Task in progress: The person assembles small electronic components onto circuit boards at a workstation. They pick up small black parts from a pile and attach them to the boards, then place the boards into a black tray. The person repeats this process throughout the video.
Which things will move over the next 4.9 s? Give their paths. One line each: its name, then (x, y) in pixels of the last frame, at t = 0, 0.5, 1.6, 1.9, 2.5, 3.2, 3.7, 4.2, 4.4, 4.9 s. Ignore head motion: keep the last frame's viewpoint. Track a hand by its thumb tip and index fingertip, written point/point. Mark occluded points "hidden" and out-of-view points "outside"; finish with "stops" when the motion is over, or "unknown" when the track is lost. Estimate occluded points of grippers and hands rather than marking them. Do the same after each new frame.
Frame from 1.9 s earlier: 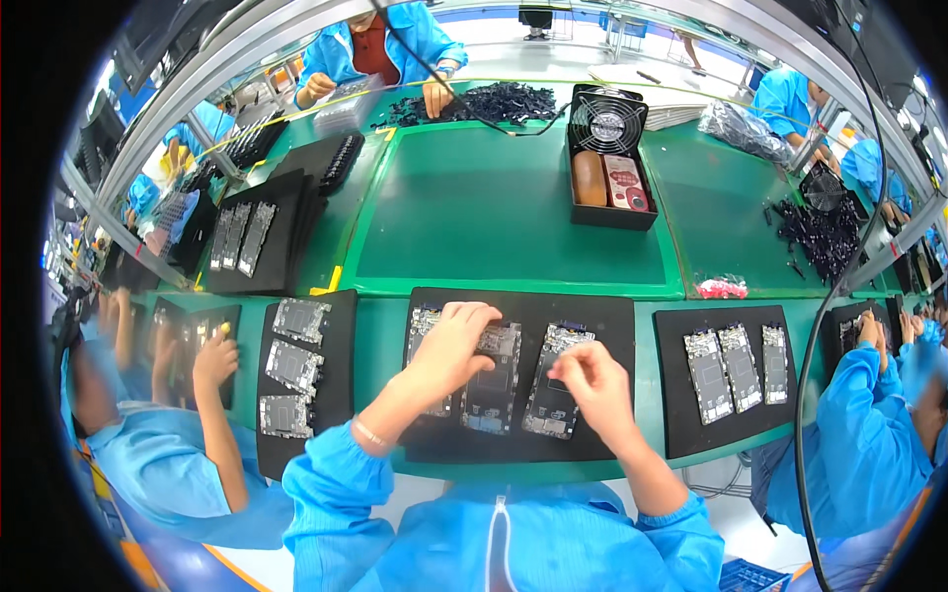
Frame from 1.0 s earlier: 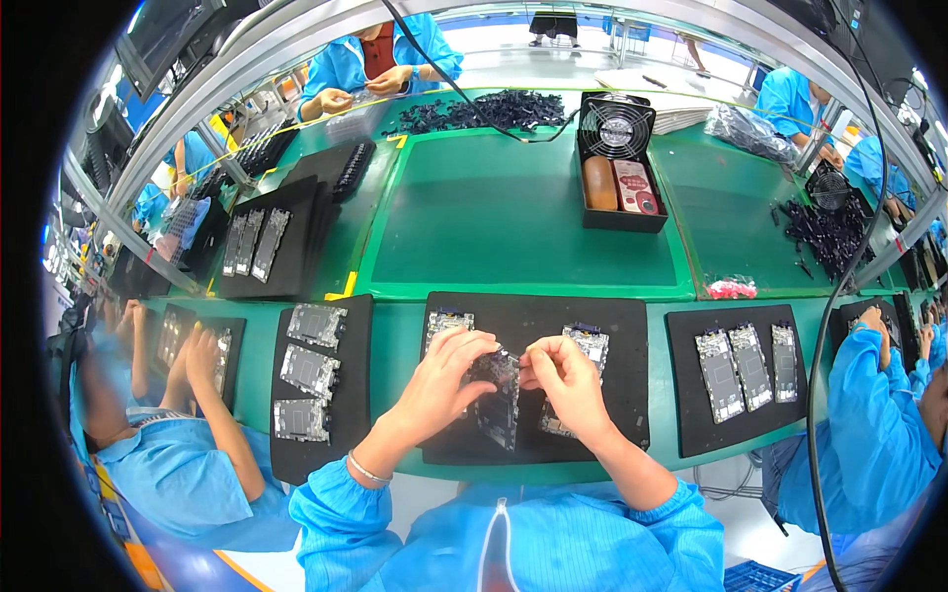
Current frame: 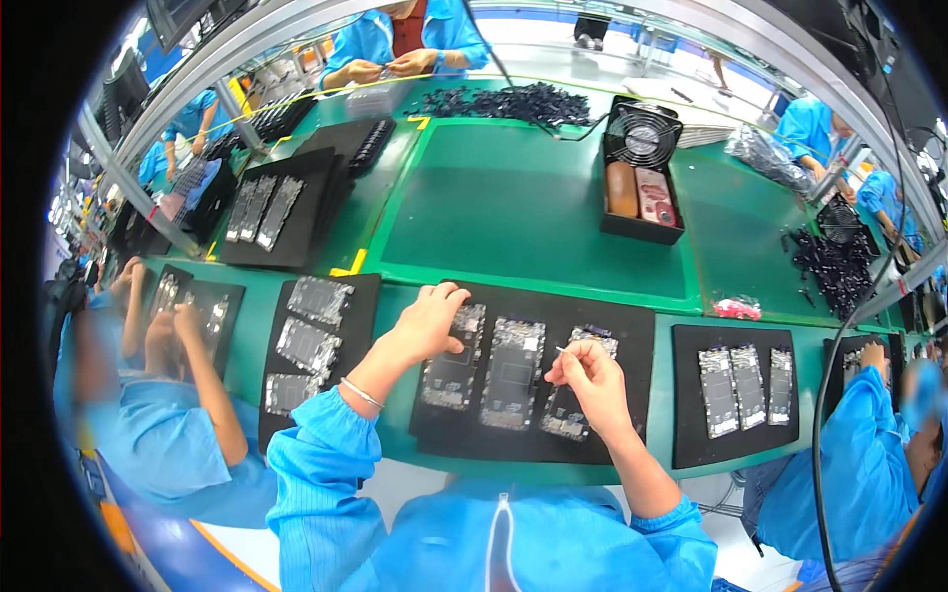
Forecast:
black foam tray: (736, 392) (736, 392) (736, 392) (736, 392) (736, 392) (717, 389) (733, 388) stops
phone circuit board: (453, 357) (446, 371) (440, 379) (446, 369) (453, 368) (453, 368) (451, 381) (467, 392) (477, 399) (492, 404)
left hand: (457, 350)/(466, 295) (442, 365)/(449, 318) (435, 375)/(438, 330) (439, 365)/(445, 318) (415, 377)/(403, 339) (669, 415)/(651, 384) (454, 370)/(465, 321) (457, 391)/(452, 356) (465, 400)/(462, 370) (471, 414)/(478, 387)
right hand: (563, 357)/(561, 358) (481, 335)/(480, 333) (468, 338)/(465, 340) (536, 320)/(534, 323) (702, 339)/(703, 337) (792, 353)/(794, 347) (635, 412)/(631, 389) (493, 375)/(488, 361) (496, 389)/(496, 376) (510, 400)/(511, 390)

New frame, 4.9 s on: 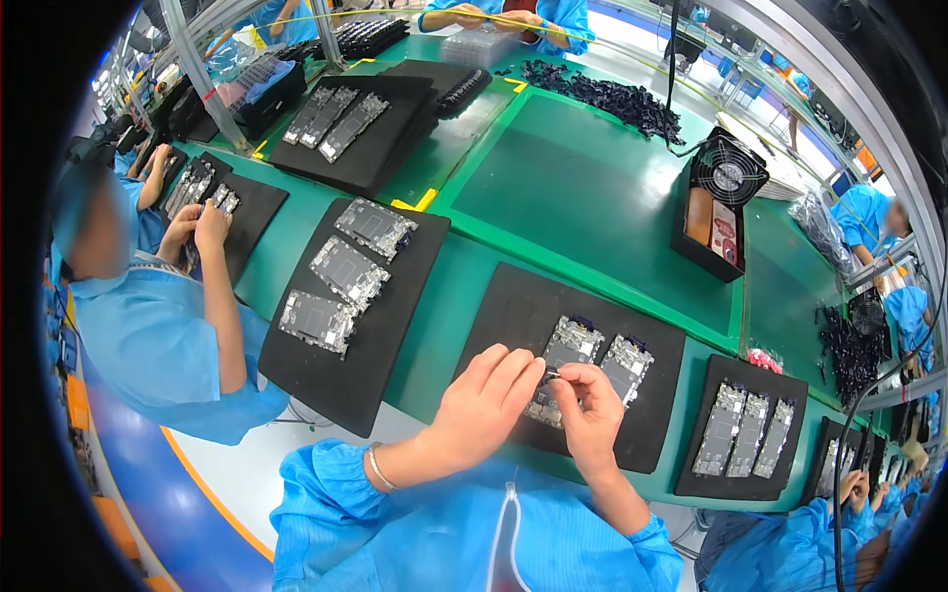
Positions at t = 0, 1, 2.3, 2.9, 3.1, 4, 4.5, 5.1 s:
phone circuit board: (564, 363) (563, 377) (580, 397) (588, 403) (590, 406) (567, 365) stops
phone circuit board: (541, 383) (513, 335) stops
phone circuit board: (618, 380) (618, 380) (618, 380) (618, 380) (618, 380) (604, 390) (632, 410) (636, 429)
left hand: (516, 388)/(538, 363) (581, 366)/(597, 325) (566, 409)/(592, 387) (566, 417)/(597, 393) (569, 422)/(599, 398) (616, 370)/(639, 325) (619, 416)/(647, 385) (611, 433)/(643, 415)
right hand: (555, 384)/(560, 374) (624, 361)/(621, 350) (597, 403)/(608, 396) (601, 411)/(611, 401) (603, 414)/(615, 406) (657, 373)/(659, 364) (652, 409)/(654, 400) (646, 432)/(657, 427)

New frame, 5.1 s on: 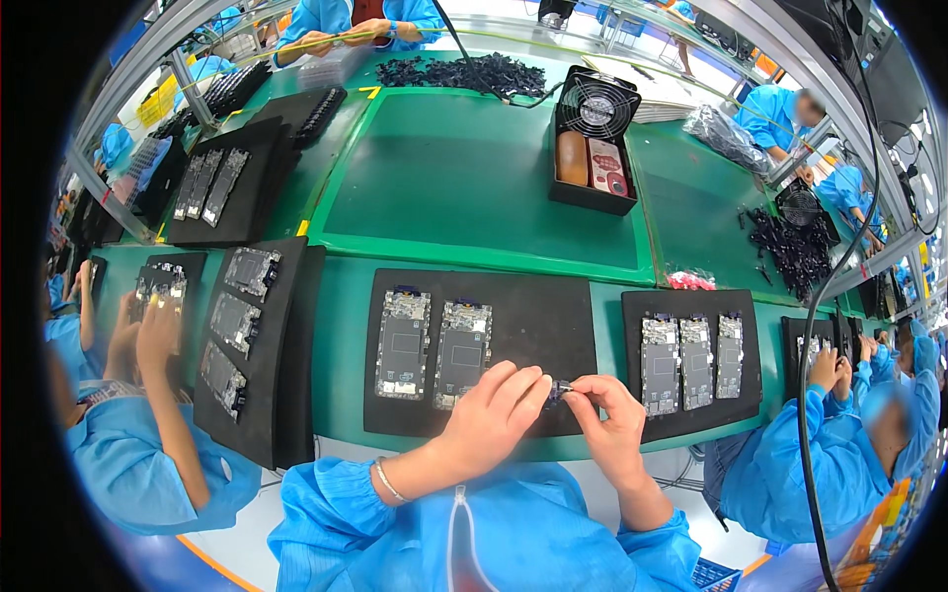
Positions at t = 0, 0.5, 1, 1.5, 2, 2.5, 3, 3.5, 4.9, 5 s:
phone circuit board: (462, 354) (462, 354) (462, 354) (457, 377) (454, 381) (460, 363) (459, 373) stops
phone circuit board: (401, 343) (401, 343) (401, 343) (401, 343) (401, 343) (401, 343) (397, 365) (384, 374) (703, 386) (703, 386)
phone circuit board: (551, 395) (532, 402) (536, 373) stops
left hand: (531, 405)/(549, 380) (512, 411)/(518, 388) (547, 354)/(558, 302) (461, 371)/(468, 322) (458, 377)/(463, 328) (474, 343)/(475, 298) (412, 352)/(404, 315) (400, 362)/(391, 324) (368, 370)/(369, 358) (348, 368)/(353, 356)
right hand: (567, 394)/(576, 386) (547, 400)/(544, 381) (606, 314)/(603, 311) (498, 331)/(494, 330) (484, 342)/(479, 338) (513, 315)/(510, 314) (452, 318)/(450, 316) (417, 334)/(415, 333) (578, 386)/(597, 367) (573, 388)/(589, 365)

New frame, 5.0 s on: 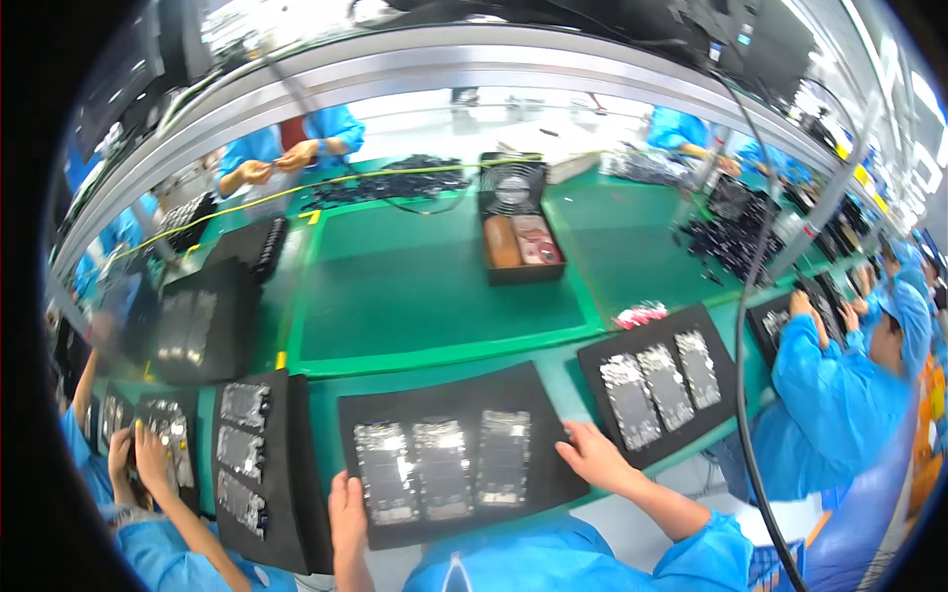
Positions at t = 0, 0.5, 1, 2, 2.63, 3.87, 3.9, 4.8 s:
black foam tray: (459, 453) (623, 394) (679, 397) (704, 383) stops
black foam tray: (307, 474) (307, 474) (307, 474) (342, 470) (455, 462) (462, 447) stops
black foam tray: (255, 462) (255, 462) (255, 462) (282, 464) (432, 456) (460, 425) stops
phone circuit board: (244, 404) (244, 404) (244, 404) (244, 404) (244, 404) (419, 447) (420, 446) (436, 456)
left hand: (350, 479)/(353, 468) (559, 432)/(543, 410) (639, 444)/(613, 415) (227, 464)/(236, 479) (409, 514)/(436, 516) (412, 448)/(391, 412) (415, 452)/(394, 418) (427, 473)/(415, 452)
right hand: (557, 445)/(566, 421) (712, 359)/(710, 343) (749, 376)/(749, 373) (342, 527)/(354, 501) (534, 356)/(520, 360) (482, 425)/(476, 398) (460, 423)/(453, 401) (452, 454)/(453, 441)

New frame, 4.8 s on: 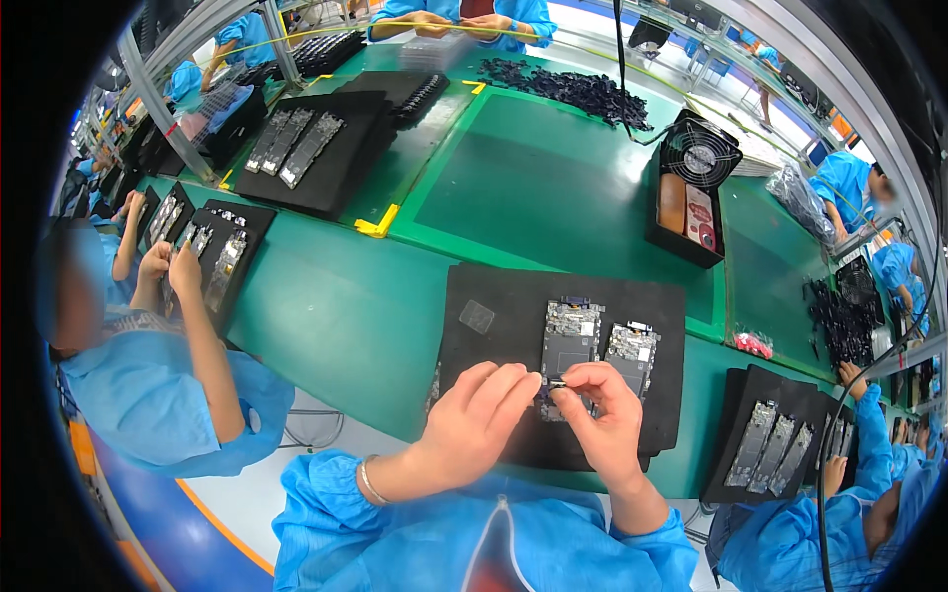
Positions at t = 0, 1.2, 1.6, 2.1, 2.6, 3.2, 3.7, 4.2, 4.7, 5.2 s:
phone circuit board: (542, 389) (506, 351) stops
phone circuit board: (569, 352) (585, 383) (594, 401) (597, 401) (570, 356) (570, 356) (570, 356) (570, 356) (547, 364) (542, 386)
phone circuit board: (628, 363) (628, 363) (628, 363) (628, 363) (616, 384) (637, 409) (632, 412) (613, 410) (609, 374) (609, 374)
left hand: (520, 401)/(531, 379) (572, 386)/(595, 346) (566, 412)/(595, 391) (561, 416)/(600, 392) (622, 364)/(638, 320) (622, 420)/(653, 397) (617, 428)/(653, 412) (608, 416)/(637, 391) (569, 344)/(582, 285) (541, 376)/(565, 330)
right hand: (556, 393)/(566, 381) (614, 370)/(612, 356) (605, 405)/(617, 394) (609, 404)/(618, 393) (667, 349)/(665, 338) (661, 411)/(672, 401) (659, 420)/(670, 412) (653, 405)/(651, 396) (681, 360)/(678, 356) (589, 350)/(586, 346)

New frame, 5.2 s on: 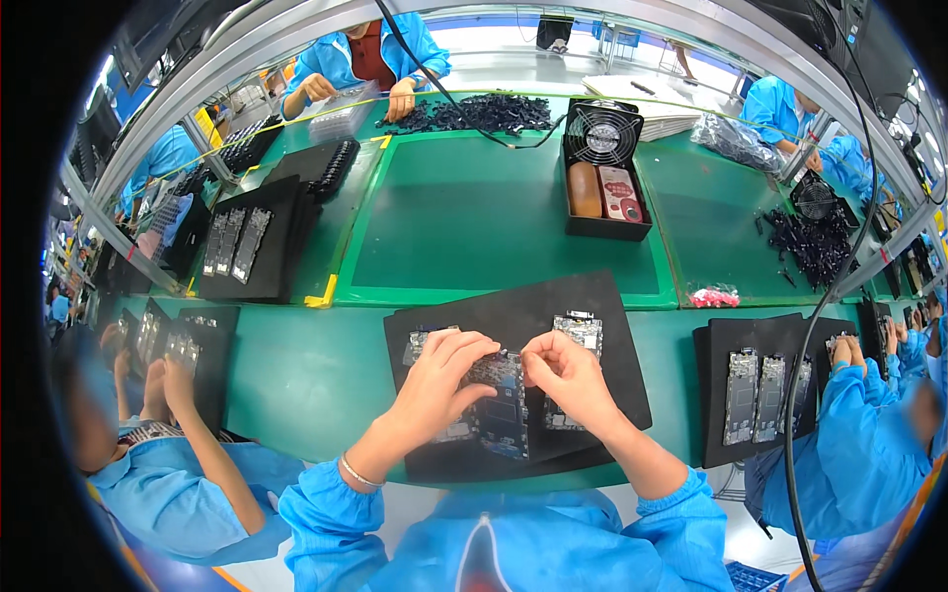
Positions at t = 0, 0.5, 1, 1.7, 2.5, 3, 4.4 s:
black foam tray: (517, 374) (517, 374) (517, 374) (517, 374) (513, 378) (560, 389) (751, 384)
phone circuit board: (436, 379) (436, 379) (436, 379) (437, 404) (440, 394) stops
phone circuit board: (502, 403) (502, 399) (506, 380) stops
left hand: (489, 394)/(493, 347) (492, 389)/(495, 343) (482, 359)/(466, 303) (426, 396)/(413, 350) (424, 379)/(388, 324) (412, 419)/(408, 392) (436, 376)/(428, 337)
right hand: (526, 358)/(525, 355) (524, 350)/(520, 348) (549, 325)/(546, 327) (449, 357)/(449, 355) (600, 331)/(599, 331) (658, 371)/(656, 369) (578, 349)/(575, 334)

